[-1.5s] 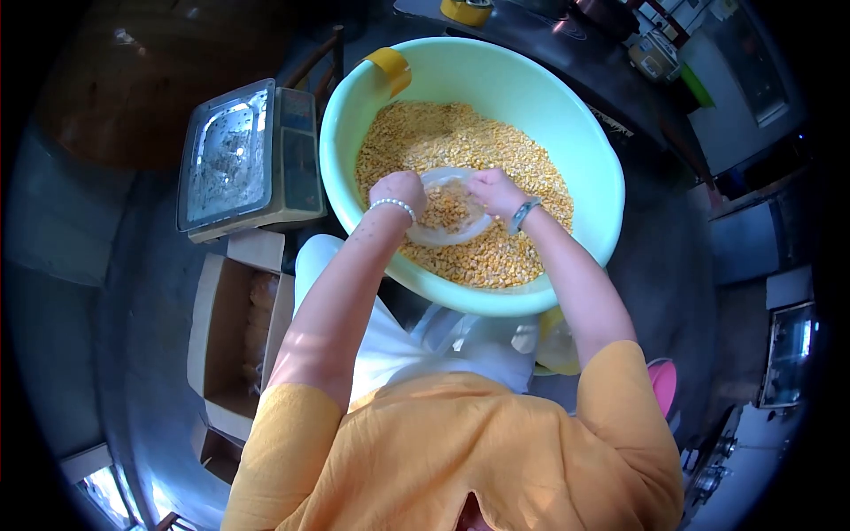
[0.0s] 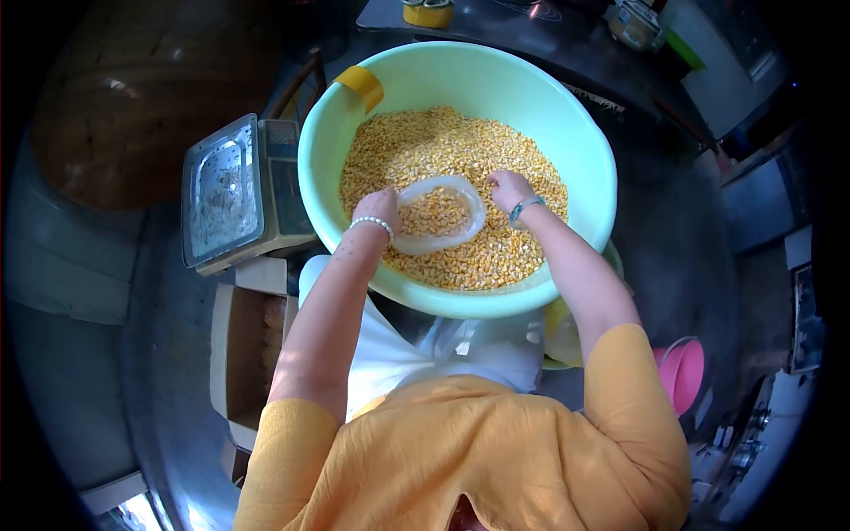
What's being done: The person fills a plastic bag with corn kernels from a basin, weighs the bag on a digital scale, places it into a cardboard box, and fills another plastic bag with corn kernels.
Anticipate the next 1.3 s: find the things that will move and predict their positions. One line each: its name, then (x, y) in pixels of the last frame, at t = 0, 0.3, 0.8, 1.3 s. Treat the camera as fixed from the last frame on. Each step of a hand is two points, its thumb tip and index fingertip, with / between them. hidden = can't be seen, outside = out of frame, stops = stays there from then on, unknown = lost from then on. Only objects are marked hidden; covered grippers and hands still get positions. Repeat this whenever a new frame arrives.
left hand: (392, 214)/(390, 201) (394, 222)/(390, 204) (381, 197)/(386, 197) (392, 233)/(383, 237)
right hand: (492, 186)/(489, 182) (483, 211)/(485, 207) (476, 214)/(485, 215) (471, 214)/(478, 215)

